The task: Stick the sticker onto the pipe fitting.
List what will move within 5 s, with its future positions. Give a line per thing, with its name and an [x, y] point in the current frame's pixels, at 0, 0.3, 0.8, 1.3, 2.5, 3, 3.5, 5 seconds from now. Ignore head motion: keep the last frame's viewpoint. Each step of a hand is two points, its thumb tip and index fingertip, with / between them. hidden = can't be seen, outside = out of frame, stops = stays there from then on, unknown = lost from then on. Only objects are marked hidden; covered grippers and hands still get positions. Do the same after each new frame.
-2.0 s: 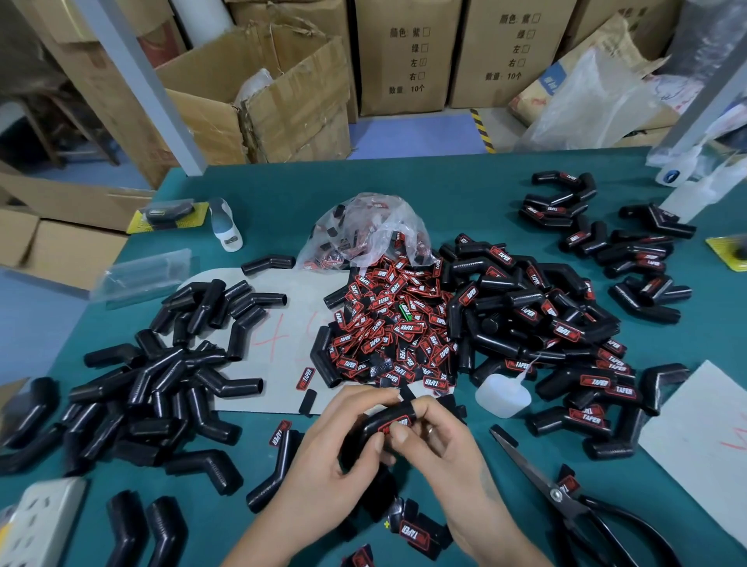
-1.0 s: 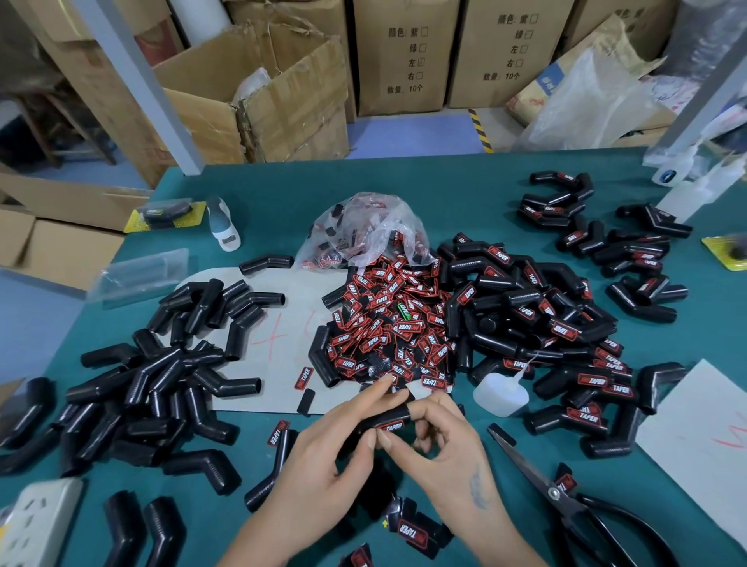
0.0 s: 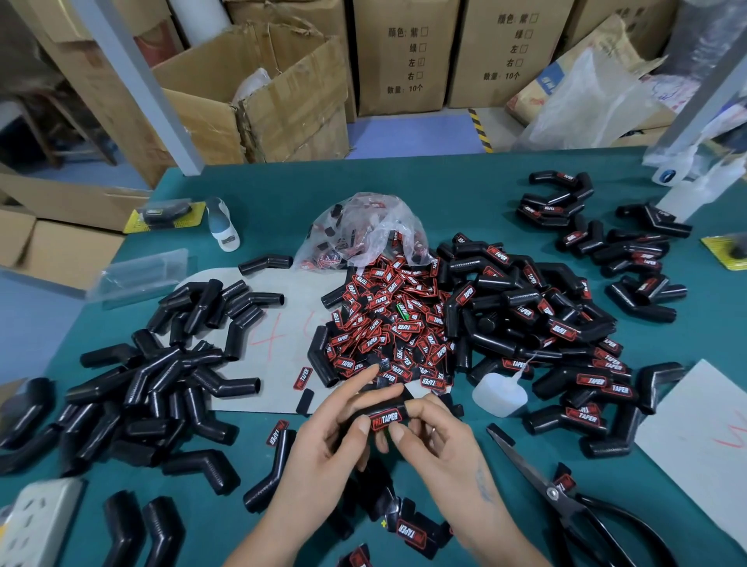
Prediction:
black angled pipe fitting with red sticker: [369, 416] [368, 415] [370, 420] [367, 418] [360, 419] [359, 418] [350, 428] [366, 412]
left hand: [368, 416]/[375, 369] [368, 415]/[373, 368] [370, 428]/[380, 370] [367, 427]/[376, 368] [369, 415]/[372, 364] [367, 411]/[388, 402] [372, 413]/[387, 393] [369, 418]/[367, 380]
right hand: [392, 428]/[380, 431] [396, 424]/[379, 429] [387, 427]/[381, 425] [391, 422]/[385, 418] [398, 415]/[394, 423] [403, 405]/[382, 412] [390, 413]/[375, 413] [391, 414]/[370, 404]

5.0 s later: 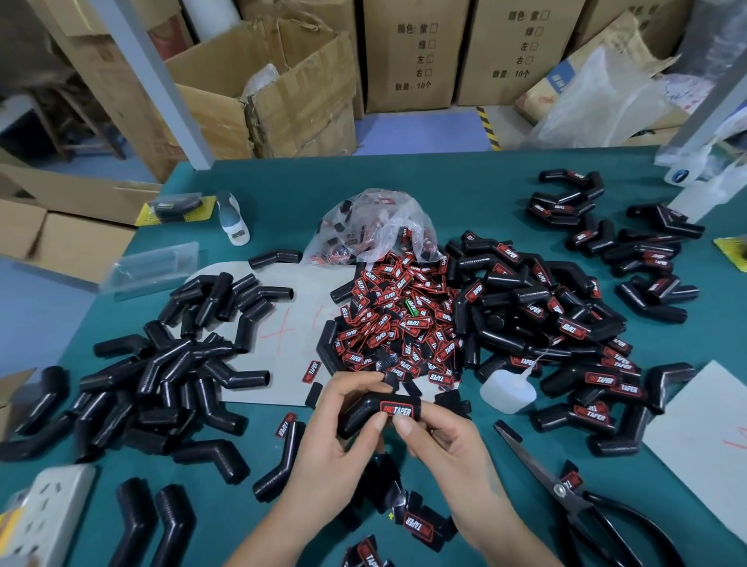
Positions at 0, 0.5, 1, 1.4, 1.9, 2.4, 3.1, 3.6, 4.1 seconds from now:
black angled pipe fitting with red sticker: [376, 406] [386, 411] [386, 413] [385, 413] [393, 413] [386, 412] [388, 406] [391, 418] [384, 408]
left hand: [379, 411]/[377, 374] [385, 421]/[388, 385] [385, 424]/[389, 387] [384, 424]/[382, 388] [389, 425]/[397, 394] [385, 412]/[397, 371] [377, 409]/[373, 397] [382, 414]/[387, 417] [385, 419]/[381, 426]
right hand: [401, 408]/[380, 397] [395, 421]/[382, 402] [400, 417]/[386, 399] [398, 420]/[388, 404] [399, 417]/[397, 417] [398, 434]/[416, 389] [416, 419]/[421, 382] [427, 426]/[436, 386] [520, 373]/[562, 348]

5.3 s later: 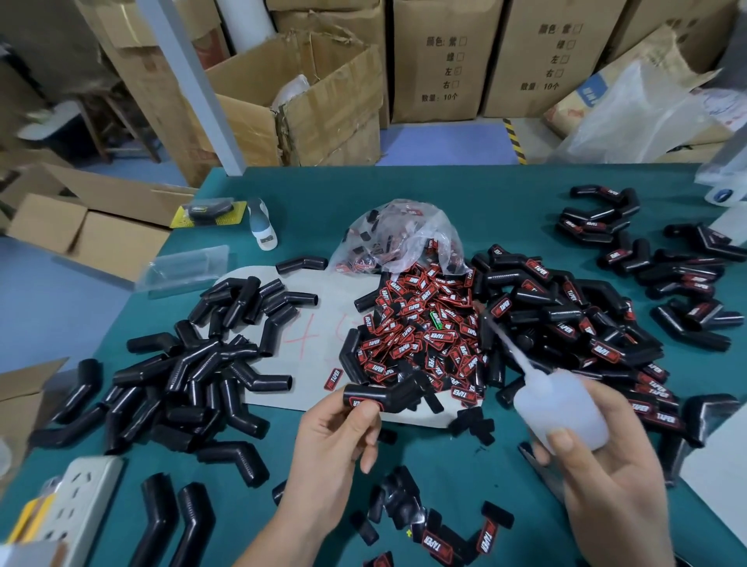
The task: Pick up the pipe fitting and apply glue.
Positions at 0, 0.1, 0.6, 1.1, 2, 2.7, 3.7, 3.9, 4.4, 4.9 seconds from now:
black angled pipe fitting with red sticker: [388, 396] [386, 393] [380, 386] [375, 378] stops
white glue bottle with long nozzle: [559, 410] [561, 414] [548, 423] [522, 435] [519, 436] stops
left hand: [384, 404]/[384, 413] [381, 402]/[381, 408] [376, 401]/[381, 402] [364, 390]/[368, 404] [364, 394]/[375, 401] [366, 394]/[376, 401] [368, 389]/[375, 398] [371, 390]/[376, 400] [366, 394]/[377, 401] [367, 395]/[377, 402]
right hand: [549, 439]/[557, 389] [549, 444]/[569, 400] [515, 441]/[553, 417] [504, 445]/[519, 408] [502, 444]/[514, 413] [501, 445]/[513, 414] [501, 440]/[512, 412] [502, 442]/[512, 415] [500, 445]/[511, 416] [498, 445]/[511, 426]

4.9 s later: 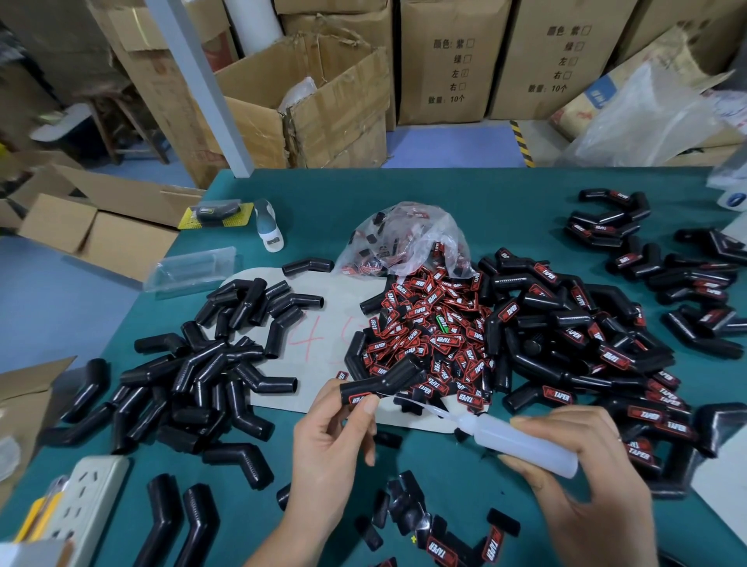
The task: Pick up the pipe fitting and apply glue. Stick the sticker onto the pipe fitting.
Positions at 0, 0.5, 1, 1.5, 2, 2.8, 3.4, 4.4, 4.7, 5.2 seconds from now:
black angled pipe fitting with red sticker: [384, 383] [383, 384] [389, 386] [412, 399] [416, 409] [436, 428] [436, 431] stops
white glue bottle with long nozzle: [523, 444] [526, 445] [534, 417] [541, 425] [547, 427] stops
left hand: [372, 399]/[383, 406] [374, 394]/[379, 406] [380, 397]/[386, 399] [401, 415]/[409, 413] [410, 425]/[418, 408] [427, 444]/[436, 438] [424, 436]/[431, 437] [420, 433]/[427, 444] [423, 435]/[429, 446] [424, 438]/[432, 449]
right hand: [505, 452]/[518, 433] [509, 447]/[523, 422] [513, 430]/[535, 392] [520, 428]/[531, 404] [446, 439]/[459, 406] [433, 440]/[446, 396] [430, 442]/[437, 402] [425, 444]/[433, 411] stops

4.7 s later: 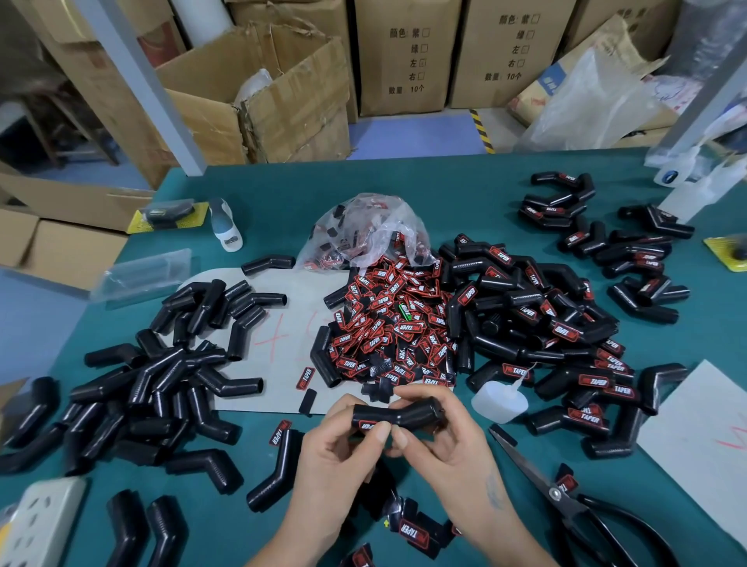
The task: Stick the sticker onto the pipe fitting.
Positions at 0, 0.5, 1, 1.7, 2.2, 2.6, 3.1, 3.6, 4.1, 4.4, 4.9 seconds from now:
left hand: [386, 422]/[395, 432] [387, 424]/[396, 434] [377, 419]/[385, 412] [376, 418]/[384, 411] [374, 424]/[382, 415] [375, 422]/[380, 413] [379, 420]/[387, 417] [379, 421]/[393, 425] [388, 433]/[393, 434] [391, 428]/[398, 427] [391, 430]/[395, 429]

